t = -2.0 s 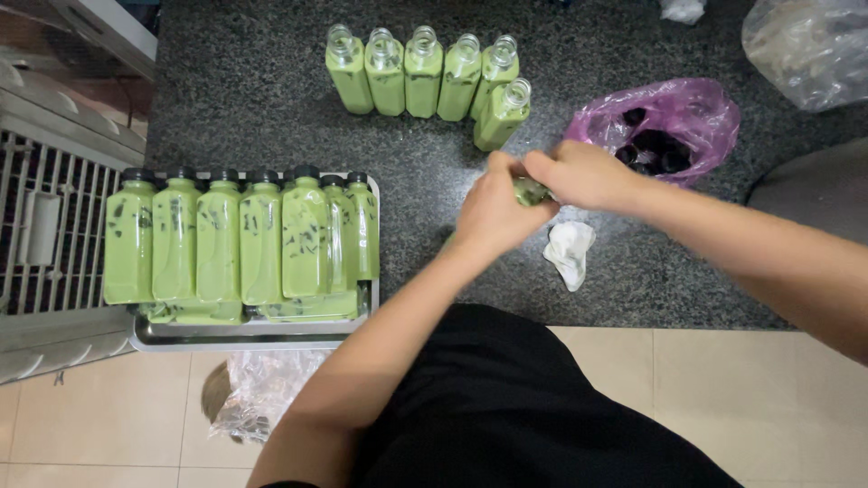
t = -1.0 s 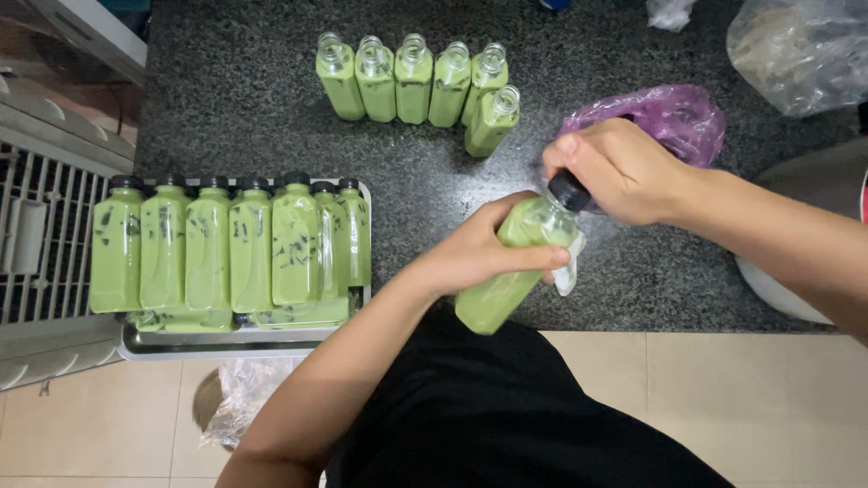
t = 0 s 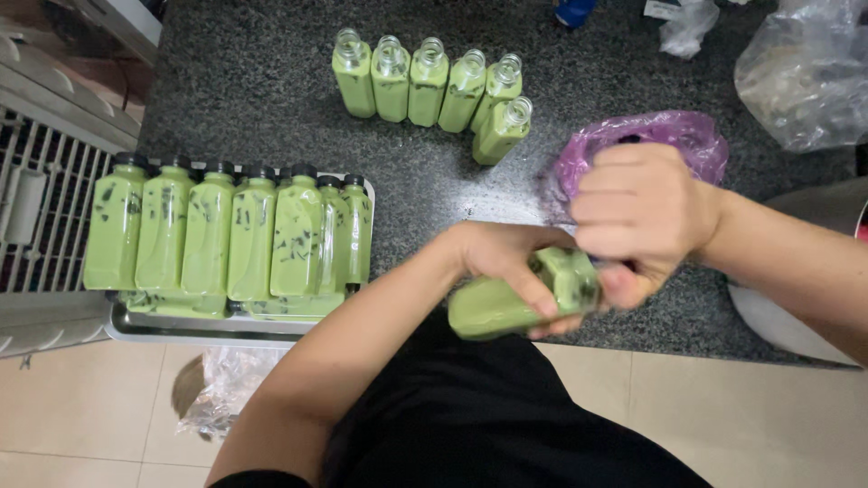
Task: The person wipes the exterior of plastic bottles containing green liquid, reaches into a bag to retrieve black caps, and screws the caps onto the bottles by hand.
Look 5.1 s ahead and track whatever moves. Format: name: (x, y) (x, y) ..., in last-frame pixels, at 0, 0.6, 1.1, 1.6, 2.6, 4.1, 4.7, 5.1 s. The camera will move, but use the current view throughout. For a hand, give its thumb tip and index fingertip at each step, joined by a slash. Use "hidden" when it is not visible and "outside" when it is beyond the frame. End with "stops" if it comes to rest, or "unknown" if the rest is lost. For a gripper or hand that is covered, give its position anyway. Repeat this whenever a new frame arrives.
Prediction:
plastic bottle of green drink: (526, 298) (532, 311) (509, 238) (504, 214) (489, 210) (512, 227) (502, 222) (500, 232)
black bottle cap: hidden (615, 274) (564, 180) (516, 153) (497, 159) (556, 199) (539, 181) (537, 182)
left hand: (549, 320)/(581, 318) (531, 299)/(609, 331) (550, 254)/(562, 190) (531, 232)/(532, 152) (506, 231)/(499, 164) (550, 256)/(543, 197) (547, 236)/(535, 182) (545, 239)/(527, 188)
right hand: (593, 259)/(607, 235) (615, 271)/(593, 231) (585, 206)/(551, 169) (543, 185)/(517, 129) (504, 188)/(492, 142) (537, 231)/(544, 180) (561, 189)/(533, 148) (550, 203)/(526, 149)

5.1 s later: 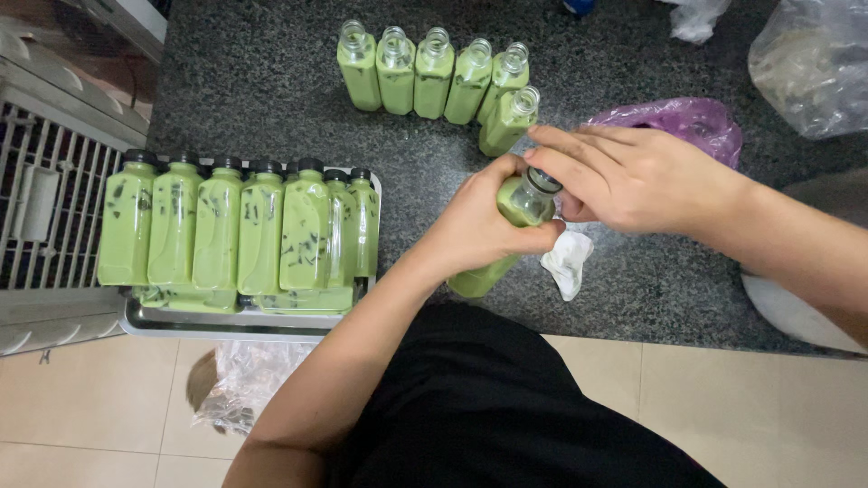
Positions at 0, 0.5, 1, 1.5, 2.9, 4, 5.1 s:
plastic bottle of green drink: (507, 228) (506, 211) (495, 205) (504, 211) (491, 226) (498, 213) (539, 207)
black bottle cap: (545, 176) (534, 164) (542, 166) (541, 169) (560, 195) hidden (632, 196)
left hand: (554, 235)/(535, 182) (549, 227)/(523, 160) (546, 216)/(513, 155) (546, 233)/(523, 175) (549, 232)/(533, 186) (565, 220)/(543, 181) (483, 172)/(486, 186)
right hand: (559, 198)/(534, 143) (546, 184)/(534, 135) (532, 182)/(544, 147) (522, 181)/(558, 162) (538, 195)/(569, 218) (552, 164)/(560, 184) (599, 207)/(631, 167)

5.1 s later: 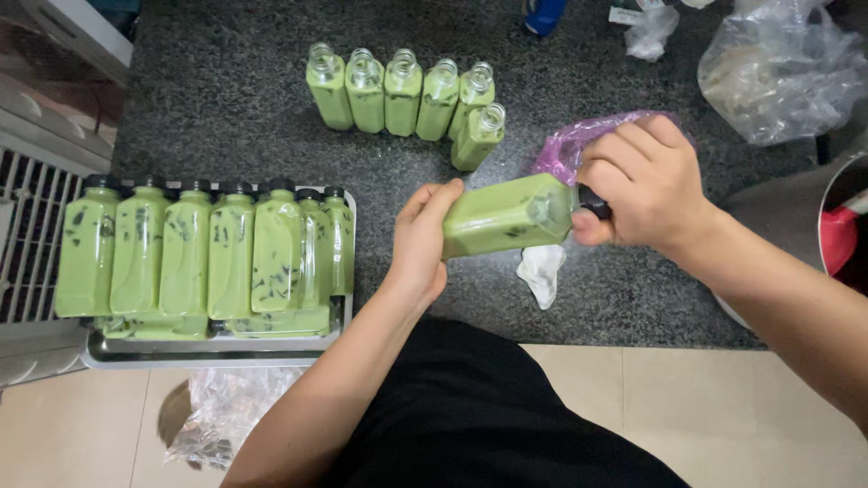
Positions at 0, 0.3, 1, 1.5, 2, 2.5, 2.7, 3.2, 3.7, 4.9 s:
plastic bottle of green drink: (510, 217) (506, 217) (497, 205) (486, 219) (484, 222) (471, 229) (465, 226) (474, 236) (505, 274) (479, 198)
black bottle cap: (594, 202) (589, 199) (527, 165) (497, 148) (478, 159) (464, 167) (517, 170) (526, 187) hidden (528, 151)
left hand: (455, 185)/(459, 199) (448, 188)/(451, 195) (450, 194)/(463, 198) (478, 222)/(493, 235) (475, 213)/(517, 233) (468, 219)/(498, 243) (433, 213)/(465, 227) (446, 219)/(457, 229) (503, 241)/(517, 277) (436, 183)/(454, 191)
right hand: (564, 213)/(592, 176) (588, 183)/(598, 193) (540, 137)/(578, 183) (531, 175)/(525, 122) (460, 232)/(493, 155) (469, 227)/(486, 150) (509, 173)/(520, 150) (511, 181)/(535, 192) (538, 280)/(557, 240) (524, 177)/(520, 122)

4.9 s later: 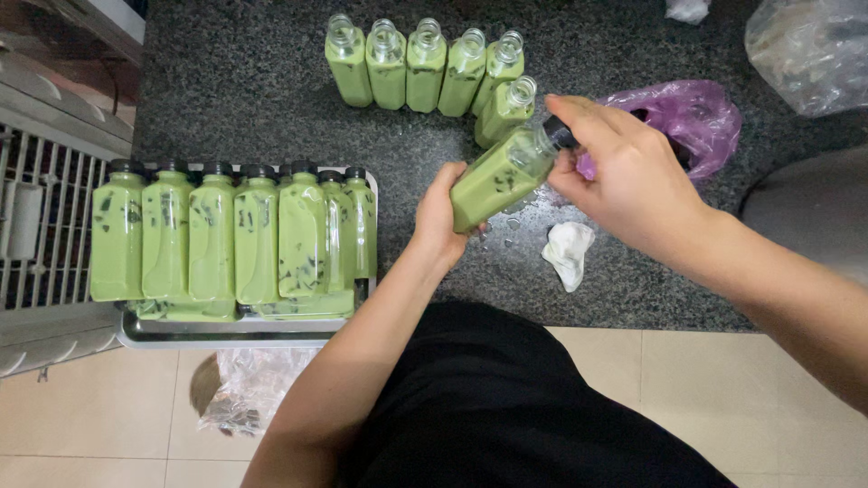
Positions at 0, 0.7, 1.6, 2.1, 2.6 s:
plastic bottle of green drink: (502, 179) (507, 184) (504, 189) (509, 196) (503, 185)
left hand: (457, 163)/(475, 171) (469, 172)/(485, 182) (469, 181)/(495, 191) (477, 185)/(506, 199) (465, 178)/(484, 182)
right hand: (554, 160)/(552, 100) (569, 163)/(555, 107) (564, 166)/(553, 110) (576, 161)/(555, 116) (565, 159)/(553, 100)

